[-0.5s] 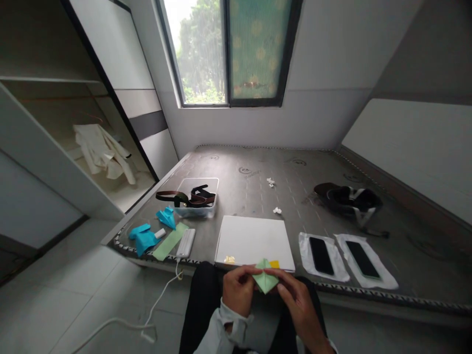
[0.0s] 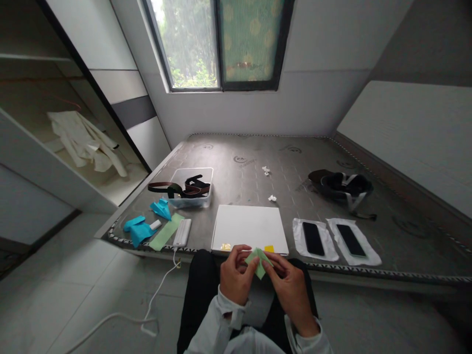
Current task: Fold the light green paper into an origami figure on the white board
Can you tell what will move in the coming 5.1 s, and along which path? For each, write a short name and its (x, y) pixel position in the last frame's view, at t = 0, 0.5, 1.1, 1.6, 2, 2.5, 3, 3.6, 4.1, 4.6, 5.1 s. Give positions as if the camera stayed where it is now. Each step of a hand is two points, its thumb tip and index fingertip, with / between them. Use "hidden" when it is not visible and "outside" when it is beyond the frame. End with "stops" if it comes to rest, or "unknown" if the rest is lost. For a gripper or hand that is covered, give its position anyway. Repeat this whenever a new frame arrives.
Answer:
light green origami paper boat: (259, 262) (258, 268) (254, 252) (254, 258) (255, 262) (252, 262) (254, 259) (255, 260) (259, 258) (262, 259) (262, 263)
left hand: (255, 258)/(254, 252) (252, 255)/(253, 256) (230, 246)/(227, 249) (231, 252)/(230, 255) (235, 255)/(234, 257) (234, 253)/(233, 255) (233, 253)/(230, 254) (234, 252)/(232, 253) (239, 253)/(235, 252) (255, 260)/(249, 251) (262, 265)/(262, 264)
right hand: (263, 262)/(260, 253) (265, 259)/(262, 259) (288, 254)/(286, 250) (274, 260)/(267, 256) (271, 261)/(267, 261) (267, 265)/(259, 259) (265, 268)/(261, 254) (261, 271)/(256, 258) (264, 265)/(269, 252) (269, 261)/(276, 251) (266, 262)/(266, 262)

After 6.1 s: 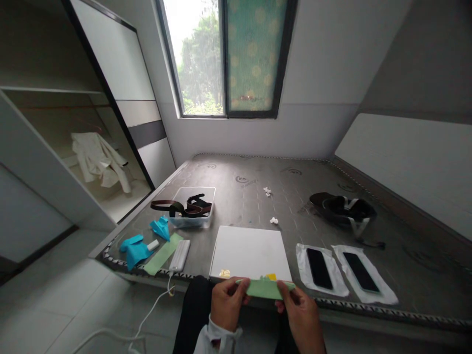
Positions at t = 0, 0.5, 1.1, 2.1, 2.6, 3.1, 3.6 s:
light green origami paper boat: (264, 289) (263, 287) (258, 283) (274, 242) stops
left hand: (249, 277)/(251, 285) (243, 274)/(242, 278) (240, 276)/(241, 273) (219, 275)/(223, 274) unknown
right hand: (278, 281)/(275, 293) (284, 282)/(284, 291) (274, 284)/(271, 281) (290, 252)/(291, 254) (292, 278)/(291, 279) (291, 276)/(290, 278) (292, 263)/(295, 267)

